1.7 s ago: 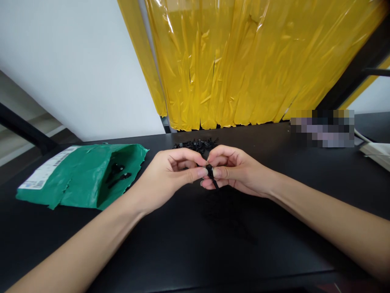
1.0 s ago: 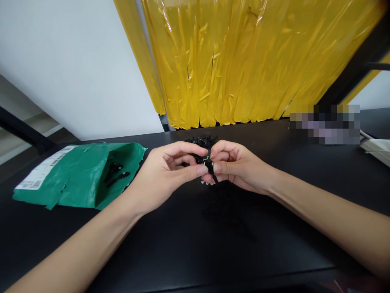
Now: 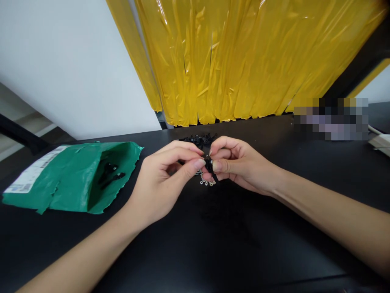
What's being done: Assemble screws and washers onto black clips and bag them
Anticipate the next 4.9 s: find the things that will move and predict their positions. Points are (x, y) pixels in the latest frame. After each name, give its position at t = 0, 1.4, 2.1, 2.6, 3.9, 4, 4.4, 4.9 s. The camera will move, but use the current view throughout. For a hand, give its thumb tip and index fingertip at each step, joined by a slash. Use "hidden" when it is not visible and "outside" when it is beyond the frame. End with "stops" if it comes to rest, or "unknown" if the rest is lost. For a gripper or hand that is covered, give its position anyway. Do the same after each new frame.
black plastic clip: (209, 166) (208, 170) (209, 175) (208, 172) (206, 163) (206, 163) (205, 161) (202, 165)
left hand: (202, 161)/(203, 168) (206, 173)/(205, 171) (200, 158)/(202, 174) (206, 168)/(205, 175) (207, 160)/(205, 170) (206, 161)/(205, 171) (207, 169)/(205, 152) (198, 171)/(208, 162)
right hand: (210, 166)/(212, 156) (207, 165)/(204, 175) (206, 189)/(207, 183) (209, 179)/(217, 179) (211, 168)/(215, 168) (211, 168)/(216, 169) (213, 167)/(217, 169) (212, 170)/(211, 169)

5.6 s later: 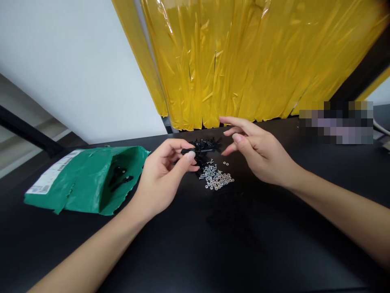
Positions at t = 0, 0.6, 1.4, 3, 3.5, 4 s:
black plastic clip: (193, 151) (208, 167) (207, 157) (194, 149) (199, 151) (204, 154)
left hand: (195, 154)/(193, 150) (211, 174)/(206, 156) (213, 167)/(208, 160) (199, 158)/(194, 145) (203, 162)/(200, 144) (210, 162)/(205, 149)
right hand: (235, 139)/(224, 157) (209, 170)/(208, 161) (209, 161)/(206, 151) unknown

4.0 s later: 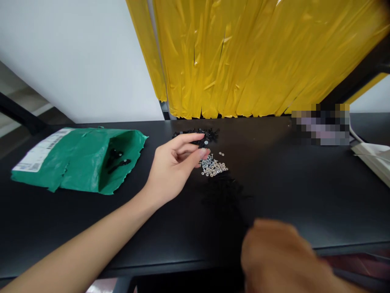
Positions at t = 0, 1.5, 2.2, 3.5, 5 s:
black plastic clip: (203, 143) (218, 167) (219, 165) (220, 170) (219, 163)
left hand: (208, 151)/(204, 139) (218, 163)/(217, 163) (219, 163)/(215, 162) (221, 160)/(213, 178) (220, 159)/(220, 161)
right hand: (232, 287)/outside (219, 165)/(225, 169) (218, 166)/(212, 149) (222, 163)/(222, 165) (222, 158)/(219, 152)

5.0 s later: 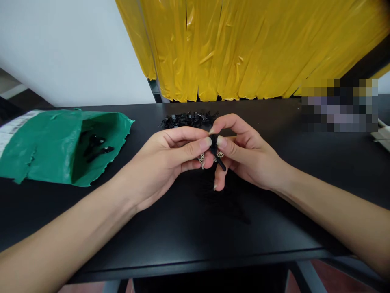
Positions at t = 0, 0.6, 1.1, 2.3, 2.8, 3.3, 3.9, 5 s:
left hand: (217, 142)/(216, 145) (215, 136)/(214, 154) (212, 141)/(213, 149) (217, 146)/(214, 147) (214, 135)/(211, 157) (219, 142)/(215, 161) (178, 112)/(172, 115) unknown
right hand: (219, 142)/(215, 134) (217, 141)/(217, 133) (215, 140)/(213, 135) (218, 142)/(214, 137) (219, 139)/(216, 135) (218, 142)/(216, 139) (223, 121)/(219, 116) (212, 133)/(208, 128)

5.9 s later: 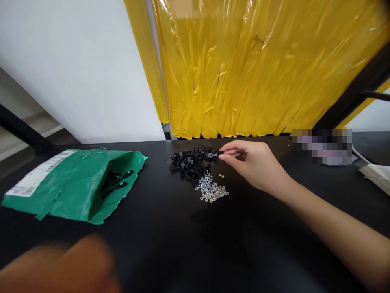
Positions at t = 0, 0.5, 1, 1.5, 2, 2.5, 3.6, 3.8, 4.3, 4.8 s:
black plastic clip: (215, 155) (209, 171) (200, 172) (196, 174) (197, 180) (201, 176) (208, 189) (206, 193) (206, 189) (205, 188)
small silver washer: hidden hidden hidden (219, 205) (215, 186) (213, 183) hidden hidden hidden hidden
right hand: (220, 157)/(219, 154) (216, 173)/(210, 169) (217, 180)/(217, 175) (225, 211)/(222, 212) (216, 191)/(209, 185) (212, 186)/(213, 189) (209, 194)/(209, 187) (210, 190)/(207, 196) (212, 191)/(214, 204) (212, 191)/(213, 203)

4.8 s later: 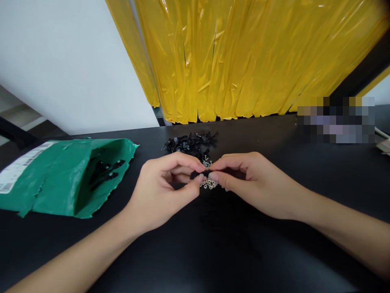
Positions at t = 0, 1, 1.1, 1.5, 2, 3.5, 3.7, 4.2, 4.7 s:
black plastic clip: (201, 174) (206, 169) (206, 169) (204, 166) (204, 166) (202, 173) (205, 174) (209, 175) (201, 179)
left hand: (203, 179)/(203, 175) (192, 174)/(205, 173) (193, 175)/(204, 174) (196, 169)/(203, 161) (194, 173)/(202, 158) (202, 181)/(207, 167) (203, 185)/(211, 171) (205, 194)/(213, 171) (203, 187)/(204, 167)
right hand: (210, 177)/(212, 190) (211, 172)/(213, 187) (212, 173)/(215, 189) (211, 169)/(211, 185) (212, 170)/(209, 183) (217, 174)/(206, 174) (218, 178)/(209, 176) (221, 183)/(220, 188) (221, 186)/(211, 183)

